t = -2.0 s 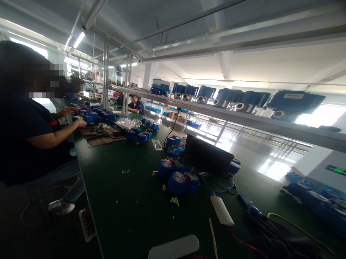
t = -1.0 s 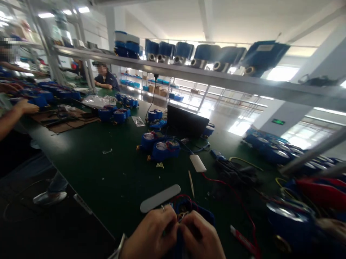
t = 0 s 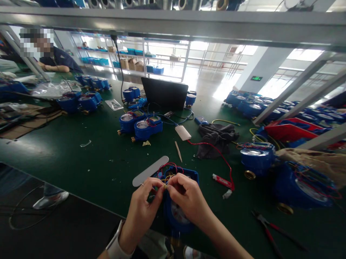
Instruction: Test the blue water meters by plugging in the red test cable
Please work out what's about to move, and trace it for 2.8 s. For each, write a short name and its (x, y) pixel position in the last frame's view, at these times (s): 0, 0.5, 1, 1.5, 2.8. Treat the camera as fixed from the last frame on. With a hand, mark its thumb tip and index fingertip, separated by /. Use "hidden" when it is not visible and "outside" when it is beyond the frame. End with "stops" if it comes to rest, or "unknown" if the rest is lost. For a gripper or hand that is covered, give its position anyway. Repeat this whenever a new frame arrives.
blue water meter with open casing and display: (180, 200) (180, 200) (177, 195) (169, 197) (169, 195)
left hand: (161, 187)/(163, 190) (158, 190)/(159, 195) (154, 184)/(151, 187) (154, 188)/(155, 191) (150, 186)/(152, 193)
right hand: (170, 188)/(169, 193) (169, 191)/(168, 193) (161, 196)/(156, 197) (160, 186)/(158, 195) (158, 188)/(159, 197)

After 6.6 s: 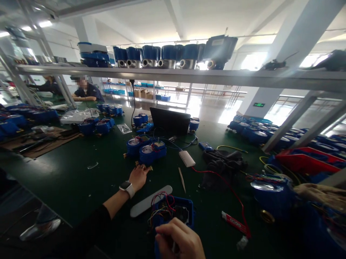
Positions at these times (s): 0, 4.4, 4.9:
blue water meter with open casing and display: (173, 223) (170, 216) (182, 242)
left hand: (149, 173)/(149, 169) (157, 213)/(163, 203) (155, 192)/(156, 180)

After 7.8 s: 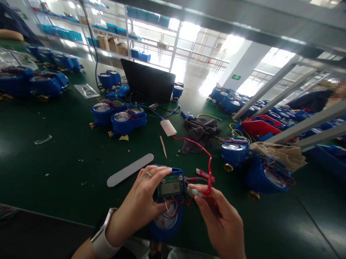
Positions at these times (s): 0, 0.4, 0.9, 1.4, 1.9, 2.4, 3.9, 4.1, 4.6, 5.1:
red test cable: (205, 150) (203, 148) (201, 146) (200, 144) (201, 145) (201, 145) (197, 146) (196, 146) (202, 145) (201, 145)
right hand: (197, 199)/(194, 189) (195, 198)/(192, 190) (194, 198)/(191, 189) (192, 196)/(190, 187) (192, 197)/(191, 187) (192, 196)/(191, 188) (189, 198)/(184, 189) (189, 199)/(185, 190) (195, 198)/(192, 189) (196, 198)/(193, 189)

